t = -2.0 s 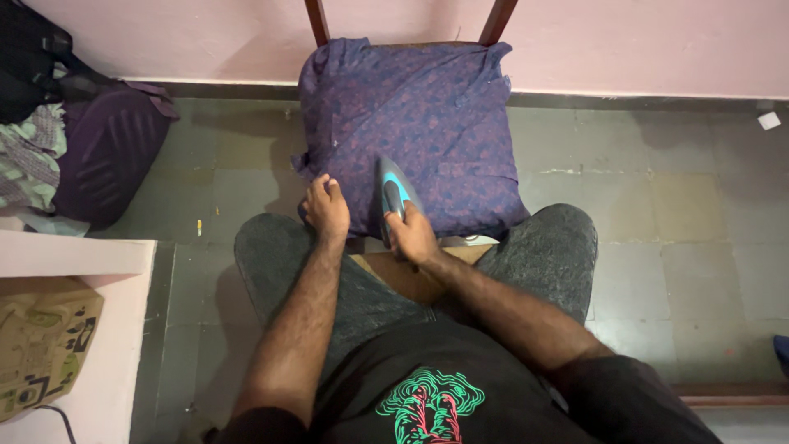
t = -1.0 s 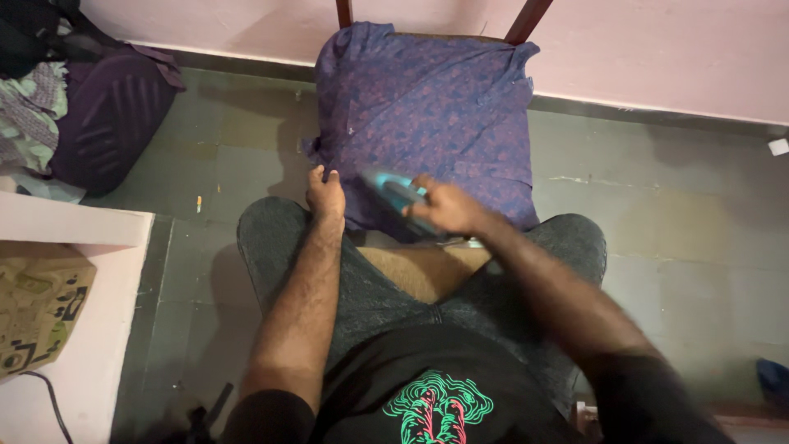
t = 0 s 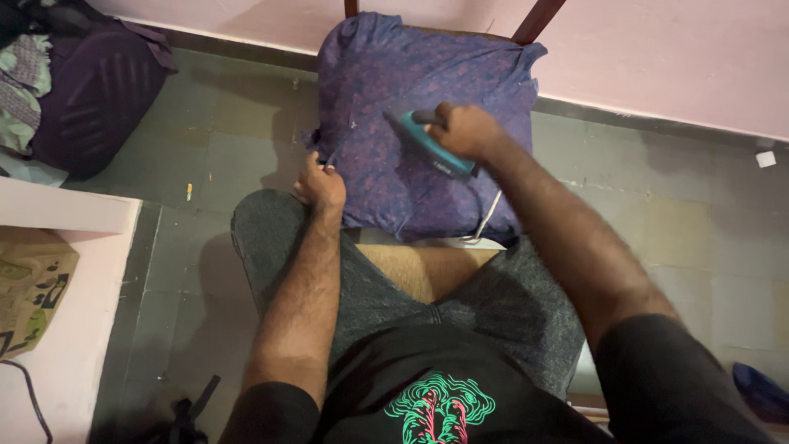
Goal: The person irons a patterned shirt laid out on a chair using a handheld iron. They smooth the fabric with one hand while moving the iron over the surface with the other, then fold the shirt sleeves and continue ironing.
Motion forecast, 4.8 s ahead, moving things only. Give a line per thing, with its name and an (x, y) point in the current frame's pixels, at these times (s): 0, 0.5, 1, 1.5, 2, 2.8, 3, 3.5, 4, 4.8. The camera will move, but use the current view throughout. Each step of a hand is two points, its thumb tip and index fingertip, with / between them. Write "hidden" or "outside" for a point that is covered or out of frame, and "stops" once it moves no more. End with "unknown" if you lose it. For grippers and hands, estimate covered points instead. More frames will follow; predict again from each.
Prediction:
teal and grey iron: (432, 142) (389, 203) (390, 191) (478, 103) (423, 141) (374, 203) (415, 162) (456, 118) (388, 160) (399, 163)
left hand: (331, 169)/(317, 156) (317, 169)/(313, 158) (336, 157)/(337, 151) (392, 198)/(358, 150) (346, 159)/(335, 155) (294, 154)/(300, 145) (317, 153)/(310, 149) (382, 183)/(347, 149) (346, 169)/(327, 164) (361, 154)/(335, 133)
right hand: (431, 129)/(441, 120) (384, 210)/(393, 192) (403, 191)/(416, 176) (480, 80)/(497, 74) (420, 127)/(425, 116) (380, 210)/(390, 196) (411, 151)/(426, 136) (453, 97)/(467, 91) (390, 162)/(403, 146) (404, 164)/(416, 152)

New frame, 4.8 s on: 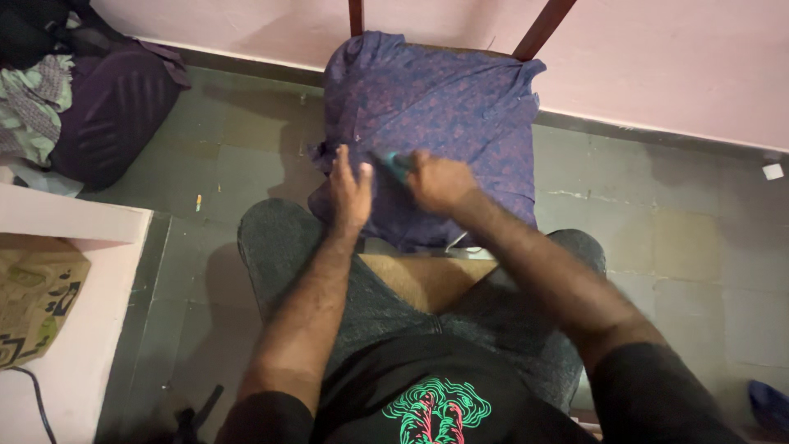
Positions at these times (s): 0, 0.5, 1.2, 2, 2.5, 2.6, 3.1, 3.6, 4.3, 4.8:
teal and grey iron: (404, 173) (477, 131) (413, 192) (412, 183) (481, 130) (482, 131) (406, 176) (398, 197) (469, 147) (412, 209)
left hand: (367, 164)/(342, 143) (400, 202)/(370, 156) (358, 179)/(353, 159) (345, 169)/(343, 175) (356, 178)/(340, 169) (356, 177)/(341, 169) (347, 170)/(340, 168) (338, 162)/(334, 175) (356, 176)/(348, 180) (345, 175)/(346, 177)
right hand: (410, 174)/(421, 162) (480, 111)/(493, 103) (418, 200)/(421, 180) (416, 185)/(423, 171) (489, 106)/(503, 106) (490, 105)/(504, 106) (412, 180)/(422, 165) (402, 208)/(410, 188) (473, 131)/(485, 123) (414, 228)/(417, 203)

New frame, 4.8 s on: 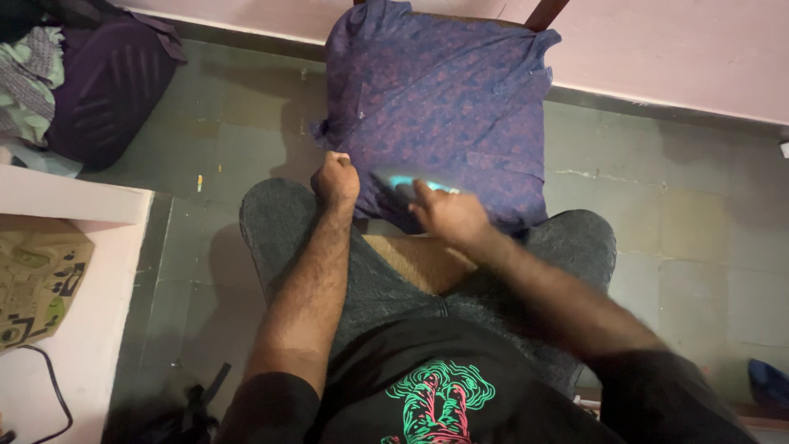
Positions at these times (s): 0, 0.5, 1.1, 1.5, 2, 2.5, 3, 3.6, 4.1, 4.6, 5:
teal and grey iron: (413, 192) (417, 188) (512, 126) (469, 158) (416, 211) (463, 159) (487, 144) (398, 205) (468, 138) (495, 114) (485, 115)
left hand: (344, 157)/(346, 159) (350, 150)/(348, 158) (374, 157)/(368, 174) (371, 156)/(365, 173) (347, 148)/(348, 154) (350, 150)/(351, 157) (350, 149)/(351, 159) (336, 145)/(334, 153) (355, 156)/(336, 152) (425, 187)/(416, 174) (428, 201)/(429, 189)
right hand: (415, 212)/(418, 186) (421, 203)/(424, 174) (520, 108)/(532, 96) (472, 147)/(475, 130) (410, 235)/(408, 201) (467, 146)/(477, 127) (491, 130)/(498, 115) (406, 214)/(408, 185) (469, 121)/(481, 110) (499, 96)/(515, 88) (485, 96)/(498, 87)

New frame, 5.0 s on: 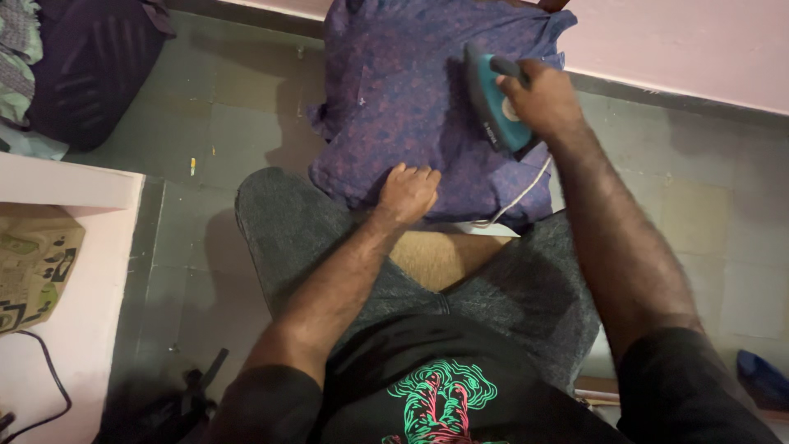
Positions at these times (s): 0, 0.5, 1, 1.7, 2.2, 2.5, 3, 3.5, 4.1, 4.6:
teal and grey iron: (498, 101) (443, 139) (507, 112) (430, 169) (406, 168) (372, 144) (394, 166) (469, 125) (489, 120) (492, 121)
left hand: (433, 191)/(434, 179) (433, 199)/(424, 196) (437, 199)/(424, 199) (431, 229)/(413, 221) (381, 190)/(354, 189) (376, 197)/(350, 174) stops
right hand: (500, 81)/(514, 70) (448, 130)/(458, 112) (513, 94)/(527, 75) (447, 182)/(450, 153) (419, 185)/(422, 154) (383, 155)/(385, 128) (402, 182)/(403, 150) (473, 108)/(480, 80) (494, 105)/(503, 78) (498, 102)/(507, 74)

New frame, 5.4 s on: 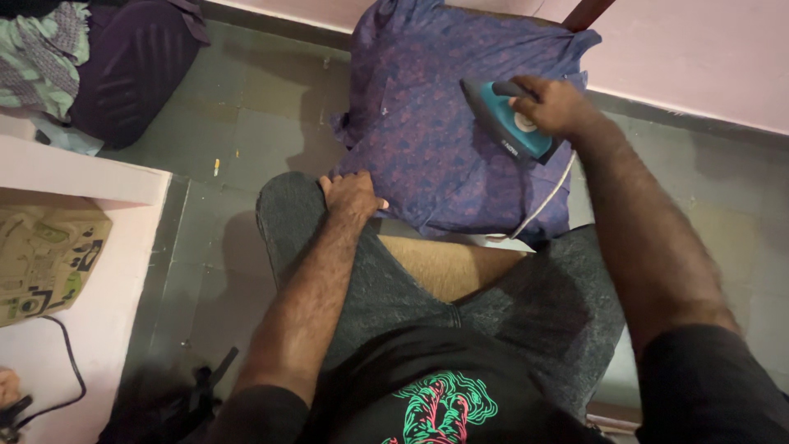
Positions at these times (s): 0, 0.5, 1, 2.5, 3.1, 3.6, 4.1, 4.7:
teal and grey iron: (509, 120) (563, 100) (686, 130) (467, 35) (464, 43) stops
right hand: (514, 104)/(517, 80) (575, 95)/(589, 72) (694, 127)/(712, 126) (485, 34)/(496, 5) (516, 53)/(520, 20) (538, 102)/(554, 94) (538, 125)/(536, 118) (529, 147)/(530, 131)

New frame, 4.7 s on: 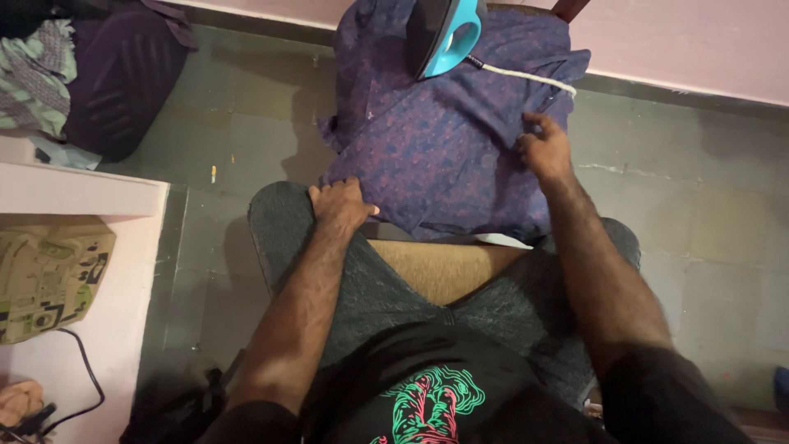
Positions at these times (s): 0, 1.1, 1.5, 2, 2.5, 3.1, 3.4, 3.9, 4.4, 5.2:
purple patterned shirt: (446, 125) (455, 121) (456, 122) (451, 122) (455, 123) (453, 154) (448, 160) (444, 161) (435, 158) (435, 144)
left hand: (377, 212)/(351, 186) (380, 208)/(358, 187) (380, 209)/(356, 188) (378, 210)/(355, 186) (380, 208)/(355, 184) (369, 199)/(401, 189) (327, 253)/(352, 239) (298, 232)/(300, 227) (249, 200)/(243, 193) (234, 217)/(232, 199)
right hand: (523, 137)/(524, 120) (577, 49)/(577, 46) (556, 57)/(577, 15) (570, 85)/(575, 73) (586, 86)/(583, 86) (495, 346)/(489, 345) (462, 260)/(457, 261) (434, 243)/(437, 216) (467, 230)/(471, 211) (569, 208)/(565, 198)

